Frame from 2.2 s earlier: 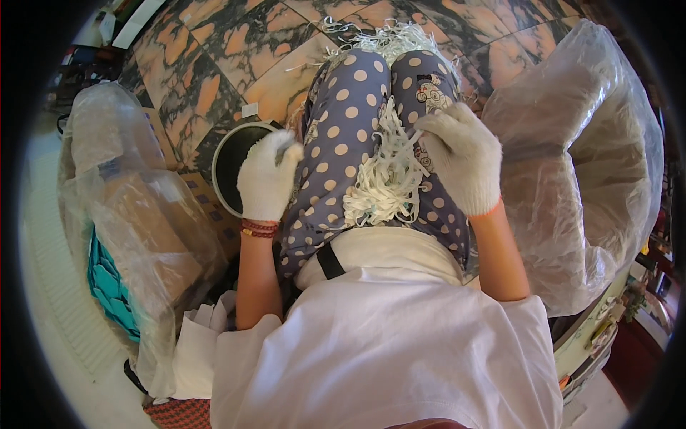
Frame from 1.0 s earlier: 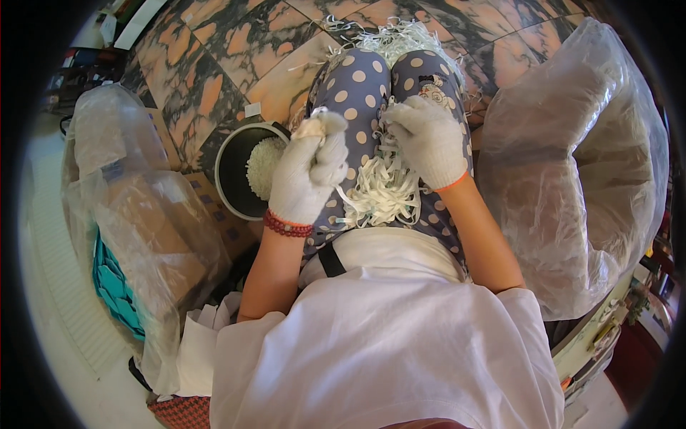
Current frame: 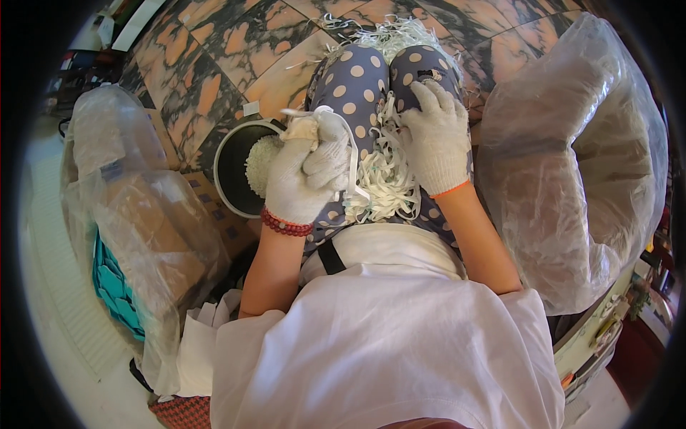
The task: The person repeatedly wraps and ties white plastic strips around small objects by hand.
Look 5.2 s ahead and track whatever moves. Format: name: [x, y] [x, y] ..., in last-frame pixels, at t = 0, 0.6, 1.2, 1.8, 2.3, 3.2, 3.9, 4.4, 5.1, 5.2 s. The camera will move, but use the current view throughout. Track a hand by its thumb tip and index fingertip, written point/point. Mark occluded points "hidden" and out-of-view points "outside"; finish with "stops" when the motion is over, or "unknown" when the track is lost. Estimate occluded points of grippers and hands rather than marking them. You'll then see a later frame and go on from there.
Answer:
white plastic strip: [352, 161] [335, 119] [360, 128] [377, 159] [401, 190] [469, 185] [489, 161] hidden hidden hidden
left hand: [311, 130]/[323, 138] [359, 148]/[377, 147] [396, 168]/[402, 171] [384, 193]/[385, 182] [380, 203]/[379, 199] [393, 234]/[387, 247] [379, 168]/[411, 186] [279, 145]/[290, 136] [286, 144]/[283, 137] [290, 142]/[286, 134]
right hand: [406, 127]/[406, 119] [412, 125]/[412, 120] [408, 198]/[410, 191] [398, 199]/[371, 146] [408, 206]/[397, 183] [569, 121]/[563, 105] [623, 159]/[582, 107] unknown

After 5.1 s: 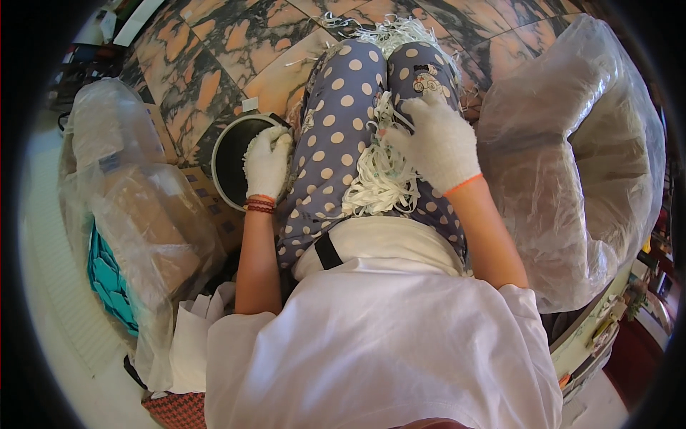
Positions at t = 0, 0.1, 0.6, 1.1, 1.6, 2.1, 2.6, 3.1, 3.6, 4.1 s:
white plastic strip: hidden hidden [412, 142] [444, 159] [428, 160] [450, 180] [490, 195] [523, 215] [598, 207] [609, 182]
left hand: [284, 137]/[281, 132] [288, 135]/[284, 128] [393, 171]/[387, 106] [417, 183]/[430, 192] [409, 178]/[419, 172] [418, 198]/[414, 211] [396, 239]/[387, 248] [372, 229]/[372, 236] [433, 194]/[440, 208] [392, 168]/[386, 191]
right hand: [397, 130]/[409, 115] [397, 133]/[405, 117] [429, 159]/[430, 154] [484, 115]/[472, 117] [421, 172]/[414, 155] [493, 124]/[485, 155] [619, 124]/[616, 141] [666, 202]/[665, 198] unknown

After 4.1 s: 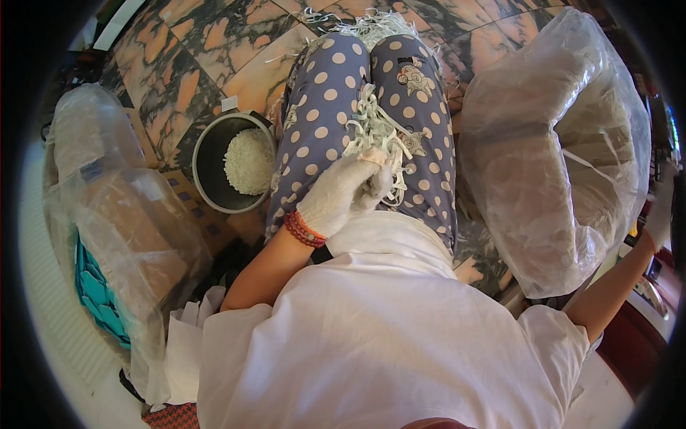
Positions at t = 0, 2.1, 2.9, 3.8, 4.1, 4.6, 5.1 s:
white plastic strip: hidden [379, 164] [417, 190] [499, 190] hidden hidden hidden
left hand: [378, 162]/[372, 185] [385, 187]/[383, 198] [383, 201]/[382, 218] [362, 232]/[367, 237] [316, 197]/[321, 208] [248, 161]/[244, 155] [262, 138]/[261, 141]
right hand: [649, 157]/[651, 146] [390, 195]/[381, 167] [478, 148]/[481, 117] [601, 160]/[599, 150] [652, 206]/[652, 202] [607, 169]/[616, 151] [364, 130]/[362, 108]

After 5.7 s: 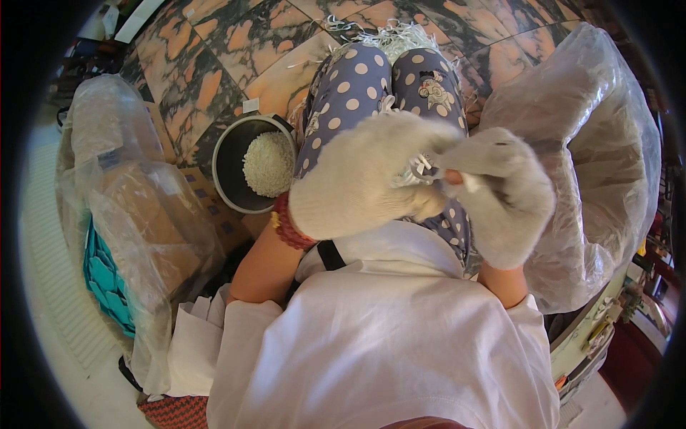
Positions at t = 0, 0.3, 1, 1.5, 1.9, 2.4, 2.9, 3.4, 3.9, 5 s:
white plastic strip: [427, 169] [485, 156] [447, 173] [514, 202] [505, 174] [527, 124] hidden hidden hidden hidden
white plastic strip: hidden hidden hidden hidden hidden hidden hidden [448, 131] [433, 167] [622, 190]
left hand: [428, 176]/[434, 144] [421, 191]/[422, 199] [413, 206]/[407, 217] [380, 245]/[363, 256] [391, 197]/[399, 210] [351, 151]/[363, 172] [349, 150]/[363, 169] [440, 159]/[432, 128] [418, 183]/[411, 203] [342, 195]/[334, 213]
right hand: [465, 163]/[460, 161] [542, 142]/[542, 131] [479, 141]/[460, 168] [630, 143]/[624, 167] [630, 142]/[621, 156] [564, 119]/[578, 91] [405, 115]/[399, 111] [453, 123]/[445, 120] [484, 110]/[468, 106] unknown

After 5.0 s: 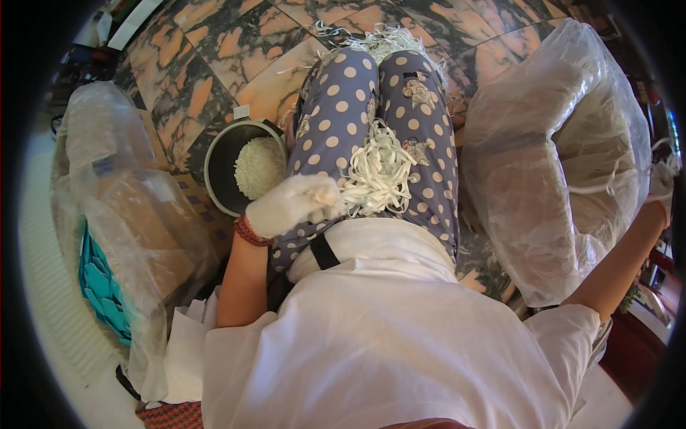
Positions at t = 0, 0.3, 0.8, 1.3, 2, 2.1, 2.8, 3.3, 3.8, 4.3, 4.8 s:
white plastic strip: [611, 180] [591, 192] hidden hidden hidden hidden hidden hidden hidden hidden hidden
white plastic strip: hidden hidden hidden [398, 138] [438, 169] [437, 169] [455, 165] [580, 187] [507, 162] hidden hidden
white plastic strip: hidden hidden hidden hidden hidden hidden hidden hidden hidden [443, 159] [514, 180]
left hand: [332, 194]/[325, 212] [265, 163]/[272, 159] [269, 154]/[267, 151] [313, 135]/[308, 118] [397, 196]/[391, 214] [387, 199]/[383, 215] [353, 185]/[353, 193] [285, 163]/[299, 161] [344, 153]/[351, 149] [407, 178]/[393, 180] [361, 202]/[350, 209]

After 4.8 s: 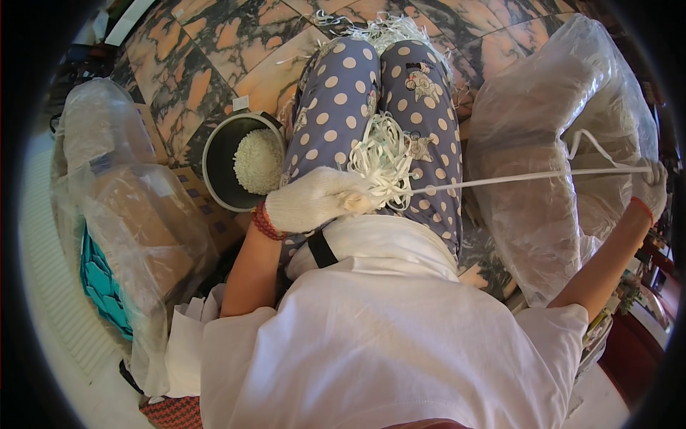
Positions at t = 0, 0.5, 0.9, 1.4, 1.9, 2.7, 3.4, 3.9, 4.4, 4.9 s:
white plastic strip: hidden hidden hidden [406, 158] [464, 148] [507, 197] [514, 176] [532, 201] [600, 195] hidden
left hand: [360, 200]/[349, 207] [257, 151]/[262, 154] [269, 148]/[258, 138] [303, 128]/[293, 112] [423, 178]/[428, 185] [373, 231]/[365, 241] [416, 196]/[412, 205] [413, 153]/[438, 168] [284, 123]/[302, 110] [257, 144]/[246, 135]
right hand: [655, 164]/[653, 174] [596, 172]/[596, 162] [474, 155]/[459, 129] [418, 149]/[415, 141] [491, 133]/[483, 124] [642, 147]/[637, 146] [636, 150]/[632, 155] unknown

